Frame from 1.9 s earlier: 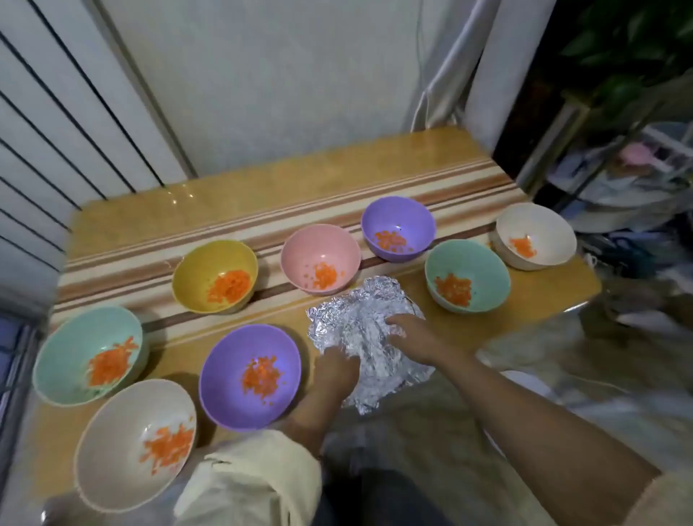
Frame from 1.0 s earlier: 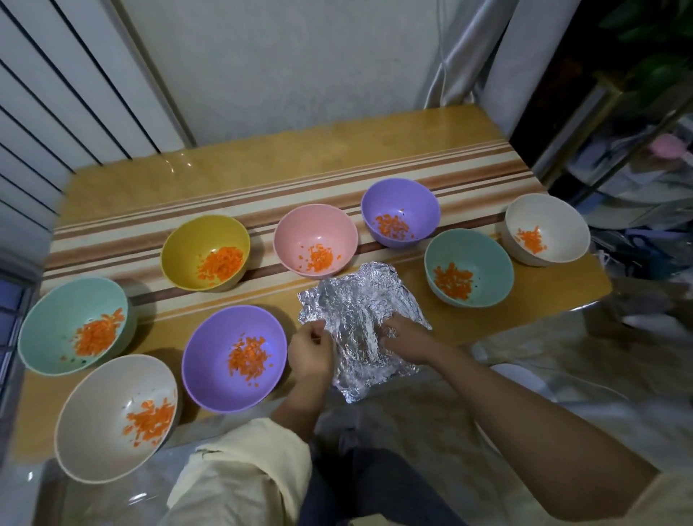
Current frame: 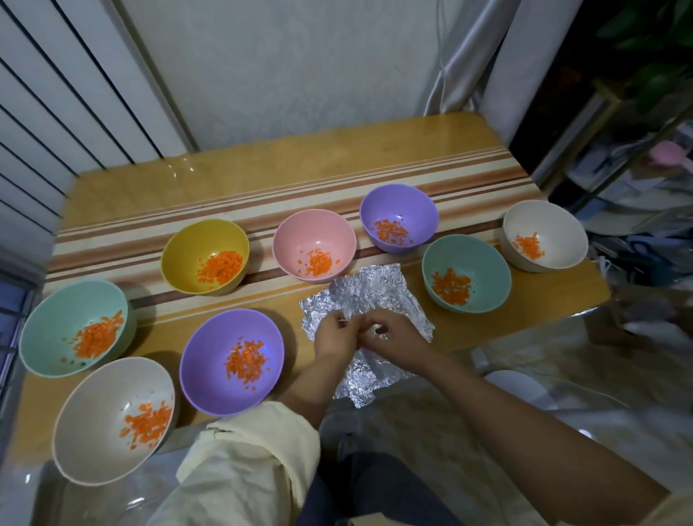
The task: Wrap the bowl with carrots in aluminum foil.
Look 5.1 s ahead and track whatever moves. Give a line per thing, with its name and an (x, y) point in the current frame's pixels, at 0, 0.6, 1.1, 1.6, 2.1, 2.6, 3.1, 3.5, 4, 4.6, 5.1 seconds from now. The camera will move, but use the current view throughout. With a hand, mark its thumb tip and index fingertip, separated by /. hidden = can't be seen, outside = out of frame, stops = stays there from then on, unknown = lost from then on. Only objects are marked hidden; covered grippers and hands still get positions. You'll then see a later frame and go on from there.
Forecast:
aluminum foil sheet: (367, 320) (338, 326) (212, 363) (118, 361) (106, 338) (118, 324) (134, 339) (116, 379) (77, 398) (64, 400) (63, 403)
beige bowl with carrots: (115, 420) (115, 420) (111, 418) (150, 427) (150, 427) (150, 427) (150, 425) (75, 424) hidden hidden hidden
mint green bowl with carrots: (77, 328) (77, 328) (77, 328) (77, 328) (54, 319) (58, 286) (73, 293) stops
left hand: (365, 310)/(355, 328) (275, 307)/(279, 335) (80, 453)/(33, 474) (23, 408)/(46, 413) (52, 348)/(68, 344) (48, 326)/(62, 318) (78, 417)/(100, 404) (45, 438)/(67, 419) outside outside outside
right hand: (353, 334)/(356, 332) (368, 293)/(375, 294) (243, 316)/(261, 334) (144, 321)/(146, 326) (137, 302)/(133, 307) (143, 292)/(147, 298) (159, 305)/(156, 312) (137, 337)/(138, 344) (87, 355)/(135, 369) (114, 348)/(132, 367) (115, 351)/(135, 365)

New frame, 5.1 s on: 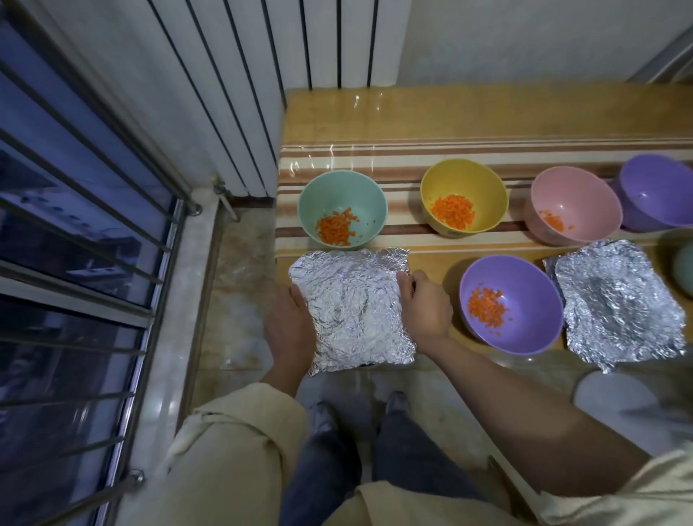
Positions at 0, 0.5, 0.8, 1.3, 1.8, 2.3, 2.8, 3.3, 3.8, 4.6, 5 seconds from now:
aluminum foil sheet: (354, 309) (357, 317) (362, 316) (356, 314) (357, 315) (356, 316) (373, 303) (369, 305) (361, 300) (358, 303) (366, 297)
beige bowl with carrots: hidden hidden hidden hidden hidden (356, 318) (373, 304) (369, 306) (360, 303) (358, 306) (366, 299)
left hand: (291, 285)/(293, 298) (295, 295)/(286, 292) (355, 310)/(339, 281) (351, 307)/(338, 275) (329, 297)/(319, 273) (310, 296)/(319, 288) (307, 311)/(305, 298) (327, 298)/(306, 275) (352, 294)/(334, 270) (308, 293)/(328, 300) (295, 300)/(291, 290)
right hand: (403, 272)/(411, 288) (406, 280)/(415, 296) (406, 281)/(416, 294) (365, 296)/(375, 264) (375, 287)/(385, 262) (395, 279)/(379, 276) (426, 308)/(423, 296) (415, 303)/(423, 276) (368, 288)/(370, 260) (398, 266)/(387, 276) (420, 298)/(409, 290)

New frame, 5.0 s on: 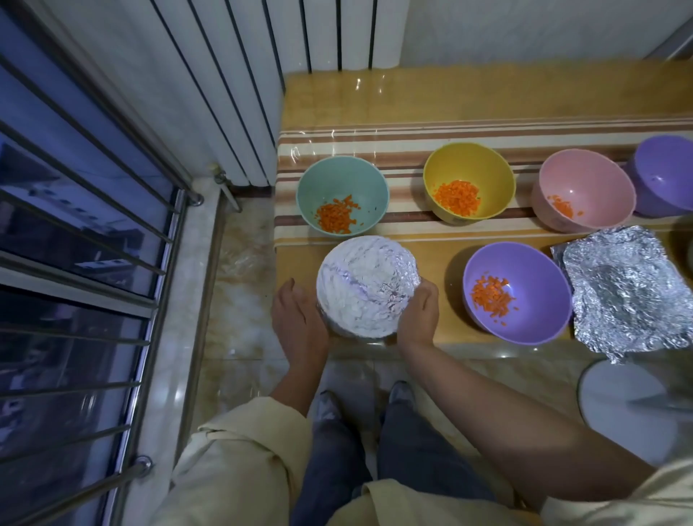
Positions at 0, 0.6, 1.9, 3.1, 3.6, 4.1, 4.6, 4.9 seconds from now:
aluminum foil sheet: (367, 286) (356, 287) (353, 289) (358, 288) (360, 287) (360, 286) (364, 283) (364, 282)
beige bowl with carrots: (367, 289) (356, 289) (353, 292) (358, 290) (360, 290) (360, 289) (364, 285) (364, 284)
left hand: (294, 290)/(290, 280) (345, 273)/(333, 248) (283, 282)/(291, 278) (326, 314)/(326, 333) (324, 314)/(325, 325) (334, 314)/(331, 335) (329, 310)/(326, 328) (328, 312)/(327, 330)
right hand: (422, 288)/(411, 280) (364, 268)/(371, 236) (386, 259)/(391, 236) (350, 344)/(352, 346) (359, 342)/(360, 343) (355, 340)/(355, 339) stops

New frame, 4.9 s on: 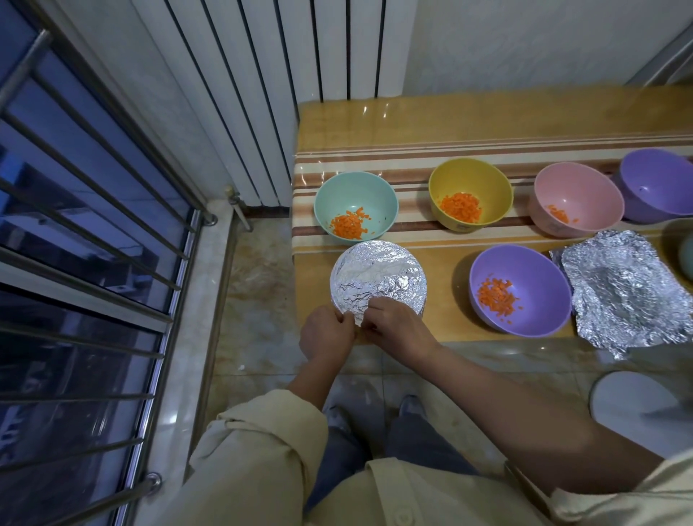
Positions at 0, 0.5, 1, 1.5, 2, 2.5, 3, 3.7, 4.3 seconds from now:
left hand: (345, 311)/(343, 329) (345, 311)/(342, 329) (360, 309)/(357, 330) (361, 315)/(361, 333) (351, 315)/(355, 329) (367, 313)/(363, 339) (362, 320)/(359, 332) (350, 295)/(334, 293) (351, 288)/(338, 288)
right hand: (368, 332)/(372, 330) (375, 337)/(381, 334) (375, 330)/(380, 329) (374, 335)/(381, 331) (369, 338)/(376, 327) (383, 341)/(382, 334) (384, 335)/(385, 332) stops

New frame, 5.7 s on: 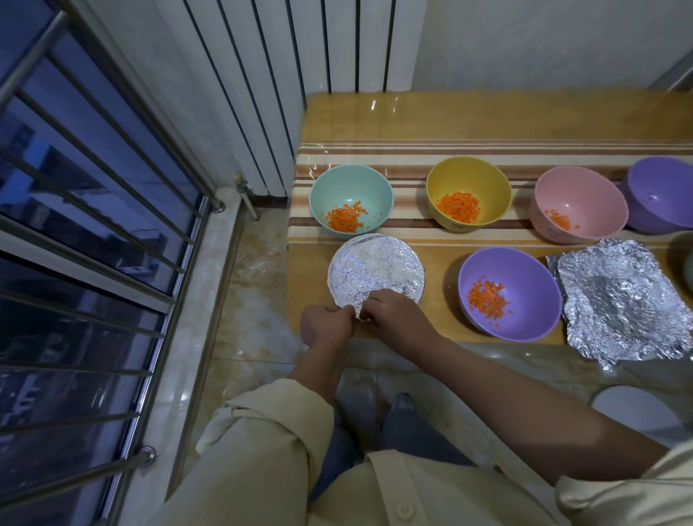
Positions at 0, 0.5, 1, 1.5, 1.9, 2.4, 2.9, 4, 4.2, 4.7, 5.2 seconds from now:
left hand: (353, 311)/(355, 321) (354, 305)/(352, 321) (356, 318)/(362, 327) (354, 303)/(354, 325) (362, 309)/(360, 325) (359, 318)/(362, 325) (358, 303)/(355, 325) (369, 304)/(369, 326) (359, 315)/(370, 329) (354, 309)/(357, 328) (365, 314)/(369, 334)
right hand: (367, 323)/(369, 319) (379, 331)/(380, 327) (375, 327)/(375, 324) (381, 324)/(384, 324) (380, 324)/(381, 322) (371, 323)/(374, 321) (379, 324)/(385, 325) (387, 323)/(388, 323) (383, 325)/(388, 324) (370, 322)/(380, 316) (377, 328)/(384, 327)

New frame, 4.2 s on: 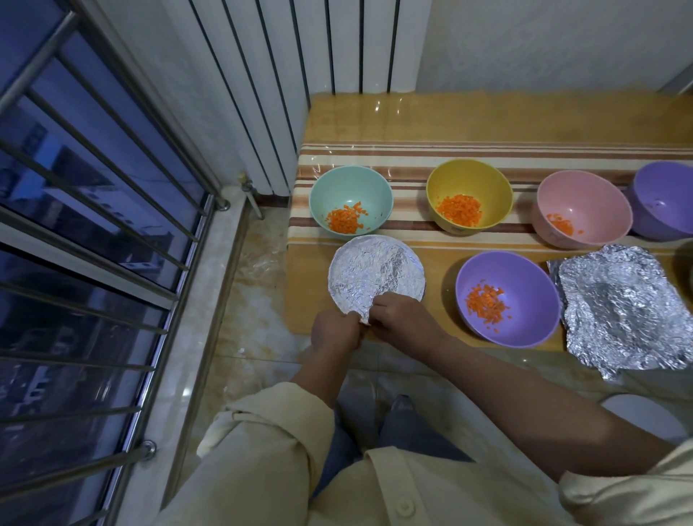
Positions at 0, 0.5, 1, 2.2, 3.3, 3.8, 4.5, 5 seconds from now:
right hand: (379, 327)/(383, 326) (365, 324)/(375, 318) (373, 330)/(379, 330) (379, 329)/(384, 328) (385, 329)/(386, 326) (383, 327)/(383, 326) (383, 329)/(386, 328) (378, 330)/(379, 327)

